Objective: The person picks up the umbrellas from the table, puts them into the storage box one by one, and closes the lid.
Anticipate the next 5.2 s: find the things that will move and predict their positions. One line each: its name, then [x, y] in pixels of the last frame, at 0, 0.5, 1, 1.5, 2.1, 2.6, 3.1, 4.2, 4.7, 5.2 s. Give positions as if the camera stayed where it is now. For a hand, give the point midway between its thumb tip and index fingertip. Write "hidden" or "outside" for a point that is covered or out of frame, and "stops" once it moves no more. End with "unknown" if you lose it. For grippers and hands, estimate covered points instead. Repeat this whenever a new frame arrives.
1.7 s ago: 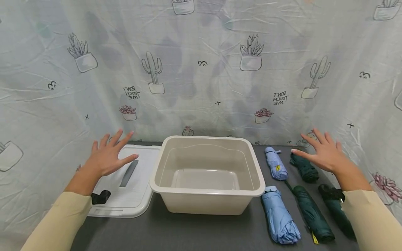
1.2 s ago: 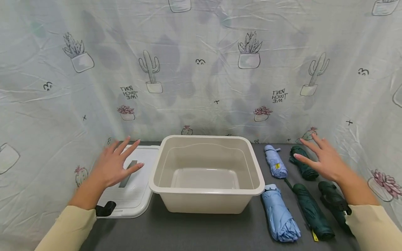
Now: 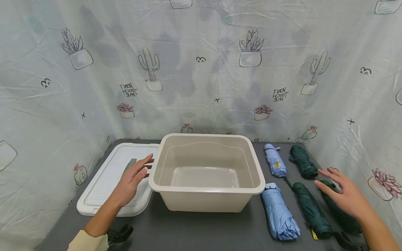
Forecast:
dark green folded umbrella: [338, 207] [338, 207] [338, 207] [338, 207] [338, 207] [338, 207] [338, 206] [333, 200] [324, 187] [313, 178]
right hand: [318, 177] [322, 190] [325, 196] [327, 205] [330, 209] [330, 209] [330, 208] [325, 196] [317, 183] [307, 176]

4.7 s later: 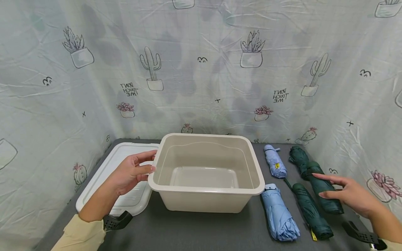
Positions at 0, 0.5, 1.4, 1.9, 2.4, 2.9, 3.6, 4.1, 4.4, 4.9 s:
dark green folded umbrella: [324, 188] [313, 179] [289, 167] [272, 158] [252, 153] [232, 152] [205, 153] [197, 155] [192, 158] [184, 165]
right hand: [317, 184] [307, 177] [284, 161] [267, 151] [247, 145] [228, 144] [200, 147] [190, 149] [184, 153] [175, 161]

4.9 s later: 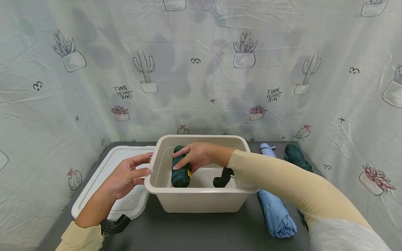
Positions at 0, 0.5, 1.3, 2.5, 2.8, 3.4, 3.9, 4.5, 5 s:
dark green folded umbrella: [180, 167] [179, 175] [175, 181] stops
right hand: [171, 163] [169, 174] [172, 180] [191, 149] [207, 144] [237, 136] [261, 145] [279, 161] [289, 172]

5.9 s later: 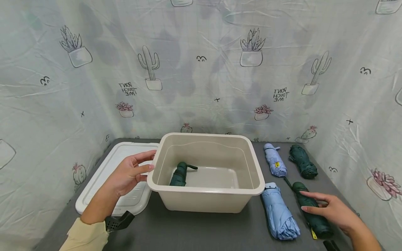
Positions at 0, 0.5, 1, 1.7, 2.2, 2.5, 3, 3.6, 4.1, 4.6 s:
dark green folded umbrella: [312, 209] [310, 207] [311, 207] [311, 207] [311, 207] [311, 208] [310, 207] [309, 206] [307, 197] [299, 181]
right hand: [302, 200] [302, 203] [302, 202] [302, 203] [302, 203] [300, 203] [299, 204] [297, 203] [297, 193] [289, 177]

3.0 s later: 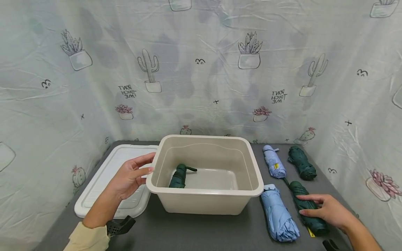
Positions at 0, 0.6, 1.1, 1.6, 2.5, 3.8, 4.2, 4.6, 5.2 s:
dark green folded umbrella: [308, 208] [307, 207] [305, 197] [297, 182] [262, 156] [214, 161] [205, 167] [200, 174] [191, 180]
right hand: [298, 205] [297, 204] [296, 194] [288, 178] [255, 150] [205, 157] [196, 164] [191, 174] [189, 180]

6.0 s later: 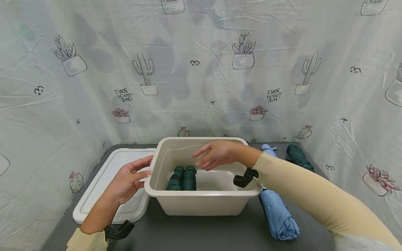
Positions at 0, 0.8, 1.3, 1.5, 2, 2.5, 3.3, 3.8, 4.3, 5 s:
right hand: [194, 162] [209, 153] [229, 143] [239, 142] [259, 154] [265, 169] [267, 202] stops

